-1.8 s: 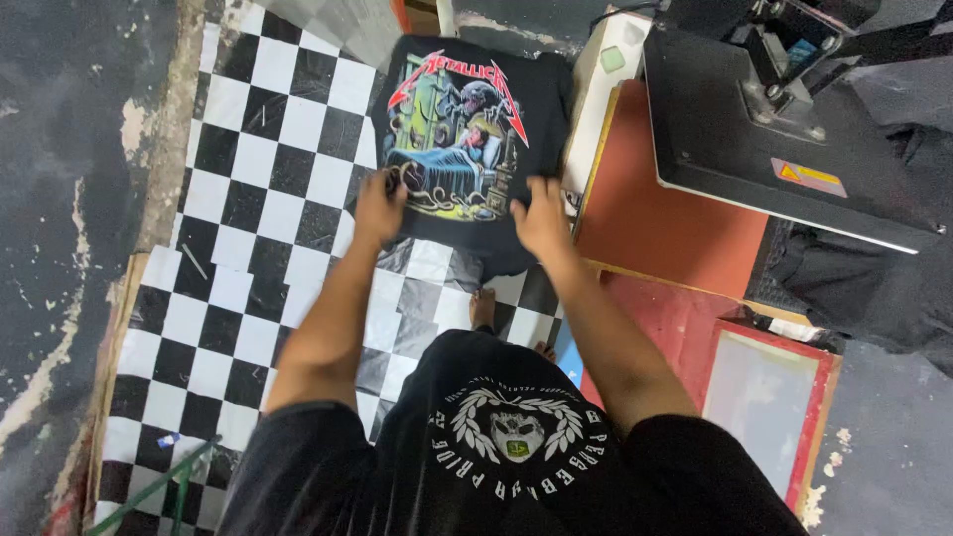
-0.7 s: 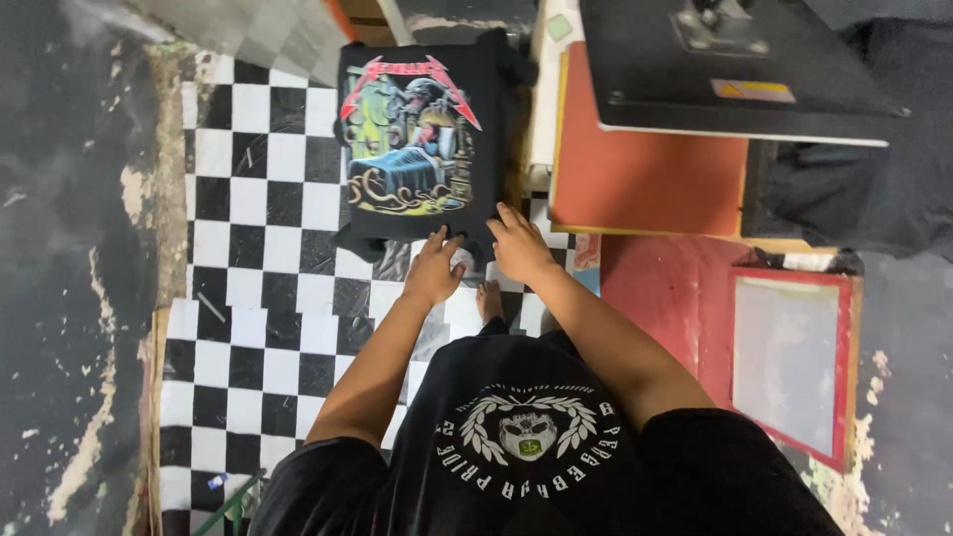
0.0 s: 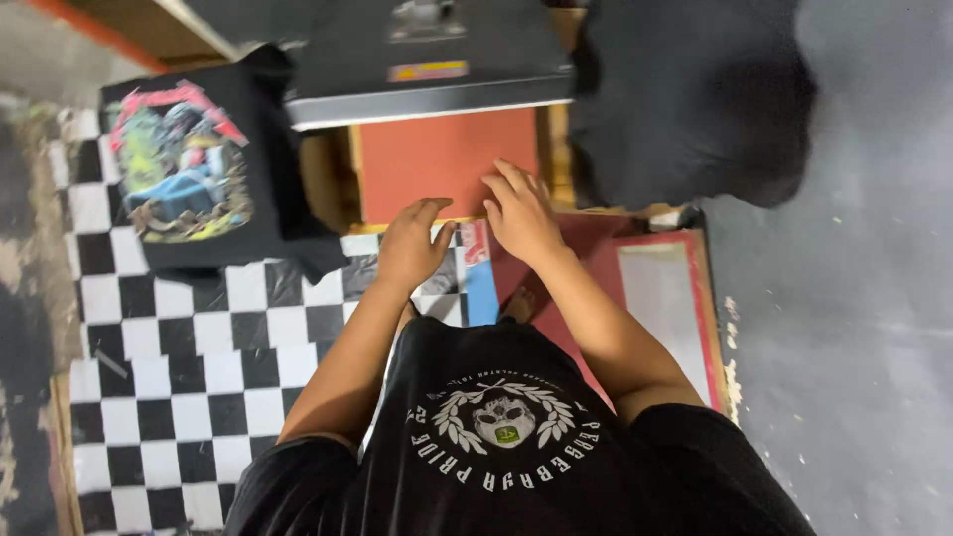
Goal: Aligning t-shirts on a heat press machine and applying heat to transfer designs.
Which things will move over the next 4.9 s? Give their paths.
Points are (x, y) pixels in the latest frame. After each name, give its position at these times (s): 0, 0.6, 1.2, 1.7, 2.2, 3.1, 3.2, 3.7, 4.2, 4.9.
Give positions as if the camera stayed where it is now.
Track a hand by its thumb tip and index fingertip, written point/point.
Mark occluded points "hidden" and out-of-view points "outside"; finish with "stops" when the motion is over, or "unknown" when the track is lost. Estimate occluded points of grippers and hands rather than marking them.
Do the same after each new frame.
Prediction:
dark gray Ramones t-shirt: (688, 104) (688, 104) (660, 109) (612, 93) (594, 83) (526, 165) (516, 154) (471, 174) (417, 196) (495, 182)
left hand: (452, 225)/(450, 202) (575, 209)/(574, 196) (573, 188)/(573, 178) (585, 93)/(602, 83) (594, 140)/(581, 47) (440, 86)/(443, 90) (421, 154)/(437, 69) (385, 96)/(412, 93) (365, 163)/(369, 159) (397, 156)/(405, 148)
right hand: (488, 203)/(484, 180) (630, 181)/(636, 173) (603, 160)/(607, 163) (581, 163)/(614, 89) (650, 90)/(627, 41) (631, 105)/(621, 83) (626, 104)/(614, 90) (567, 137)/(570, 112) (494, 212)/(477, 186) (611, 114)/(578, 112)

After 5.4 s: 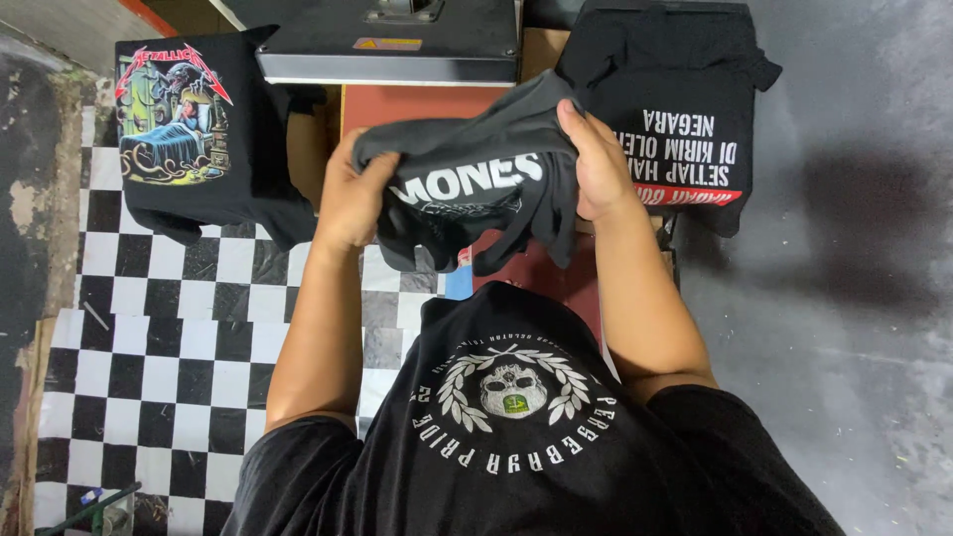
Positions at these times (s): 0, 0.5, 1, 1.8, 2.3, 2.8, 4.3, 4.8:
dark gray Ramones t-shirt: (469, 179) (462, 152) (475, 153) (400, 173) (400, 184) (423, 186) (456, 198) (461, 200)
left hand: (394, 151)/(390, 143) (362, 139)/(375, 133) (384, 148)/(417, 136) (376, 165)/(367, 123) (346, 124)/(340, 122) (364, 106)/(330, 77) (397, 142)/(405, 164) (428, 162)/(413, 173)
right hand: (566, 106)/(542, 103) (566, 82)/(574, 101) (570, 47)/(571, 67) (478, 167)/(484, 158) (470, 189)/(476, 190) (494, 154)/(488, 151) (467, 176)/(477, 137) (514, 171)/(508, 138)

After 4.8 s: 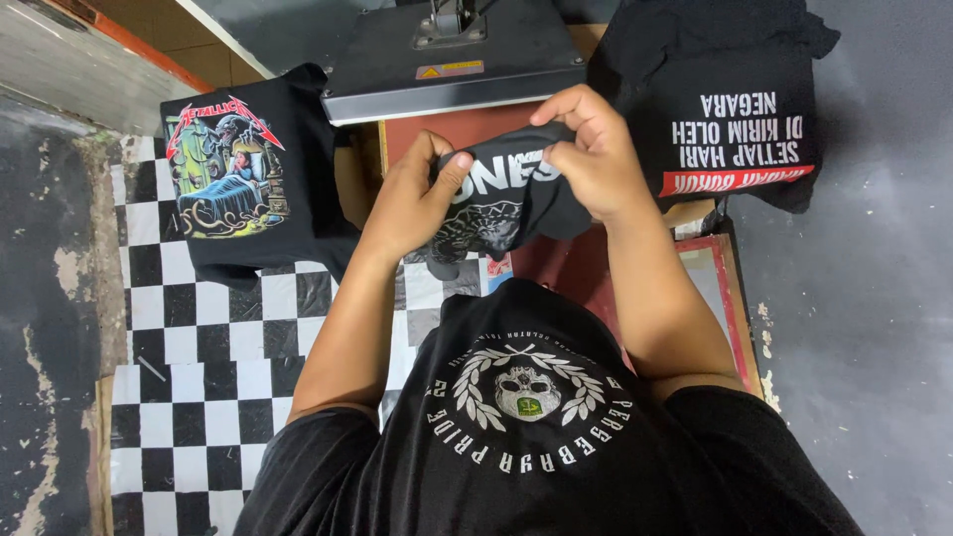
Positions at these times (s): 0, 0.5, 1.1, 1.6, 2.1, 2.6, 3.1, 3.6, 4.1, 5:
dark gray Ramones t-shirt: (499, 191) (502, 176) (499, 183) (486, 172) (487, 178) (483, 185) (475, 197) (482, 199) (491, 200) (491, 187)
left hand: (464, 157)/(450, 170) (466, 185)/(448, 183) (449, 176)/(433, 180) (439, 152)/(412, 127) (415, 144)/(416, 141) (455, 139)/(451, 139) (439, 152)/(434, 147) (449, 157)/(443, 149) (468, 194)/(458, 137) (466, 180)/(435, 126)
right hand: (548, 157)/(541, 124) (548, 125)/(549, 113) (552, 124)/(553, 111) (545, 121)/(543, 112) (560, 109)/(567, 113) (511, 166)/(504, 114) (496, 161)/(496, 157) (492, 184)/(492, 175) (505, 164)/(506, 160) (512, 145)/(524, 151)

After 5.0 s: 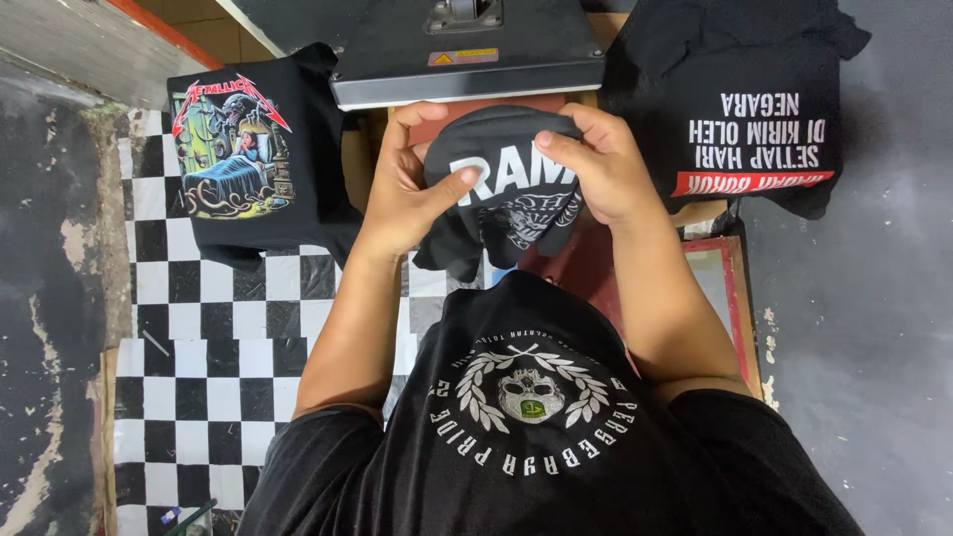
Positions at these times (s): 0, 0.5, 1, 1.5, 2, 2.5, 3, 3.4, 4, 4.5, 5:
dark gray Ramones t-shirt: (502, 182) (502, 182) (500, 186) (488, 165) (466, 177) (461, 175) (463, 178) (467, 179) (493, 159) (499, 157) (499, 153)
left hand: (476, 173)/(446, 116) (469, 181)/(447, 124) (477, 177)/(459, 118) (428, 130)/(432, 123) (389, 126)/(384, 121) (375, 124)/(368, 119) (359, 128)/(355, 122) (354, 130)/(349, 121) (389, 123)/(383, 119) (402, 136)/(397, 125) (403, 132)/(398, 118)
right hand: (526, 139)/(537, 145) (531, 140)/(543, 144) (524, 152)/(530, 149) (526, 182)/(542, 171) (520, 178)/(522, 148) (525, 196)/(526, 160) (543, 156)/(541, 136) (549, 175)/(534, 134) (575, 133)/(566, 92) (562, 134)/(566, 83) (570, 128)/(572, 81)

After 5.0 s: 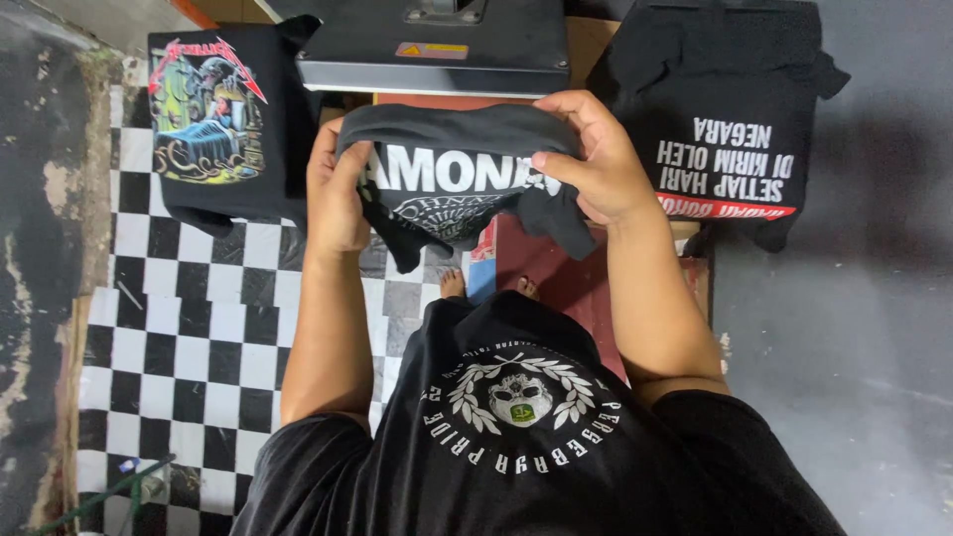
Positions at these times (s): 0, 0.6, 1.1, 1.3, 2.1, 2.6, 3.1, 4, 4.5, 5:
dark gray Ramones t-shirt: (462, 173) (415, 162) (403, 187) (419, 187) (424, 189) (425, 198) (419, 192) (432, 198) (408, 181) (416, 174)
left hand: (364, 141)/(361, 126) (346, 148)/(323, 112) (353, 180)/(346, 117) (371, 197)/(374, 131) (391, 150)/(389, 149) (391, 146)/(387, 138) (397, 145)/(391, 140) (408, 140)/(417, 141) (370, 120)/(384, 130) (329, 115)/(339, 132)
right hand: (535, 157)/(541, 108) (481, 164)/(493, 96) (463, 188)/(467, 155) (478, 159)/(495, 139) (465, 152)/(460, 143) (455, 156)/(454, 149) (442, 149)/(447, 151) (430, 161)/(440, 161) (433, 180)/(446, 166) (458, 122)/(481, 139)

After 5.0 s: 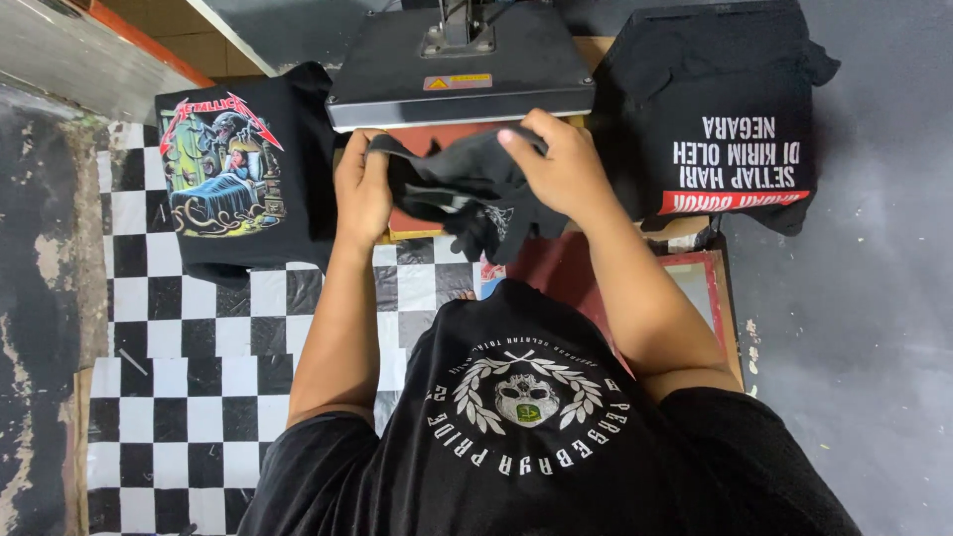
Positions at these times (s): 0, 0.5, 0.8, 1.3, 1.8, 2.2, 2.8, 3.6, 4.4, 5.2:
dark gray Ramones t-shirt: (465, 186) (452, 179) (461, 175) (476, 170) (471, 176) (465, 187) (481, 188) (477, 184) (480, 190) (492, 203)
left hand: (380, 141)/(390, 156) (341, 157)/(333, 108) (341, 122)/(345, 104) (406, 146)/(405, 127) (422, 126)/(417, 114) (446, 139)/(445, 130) (436, 153)/(427, 116) (448, 190)/(425, 182) (446, 187)/(432, 178) (505, 183)/(498, 132)
right hand: (504, 134)/(525, 148) (532, 134)/(535, 105) (550, 132)/(557, 124) (516, 136)/(518, 127) (514, 172)/(515, 159) (487, 181)/(494, 153) (508, 122)/(515, 92) (491, 141)/(485, 127) (503, 136)/(500, 126) (511, 170)/(512, 133)

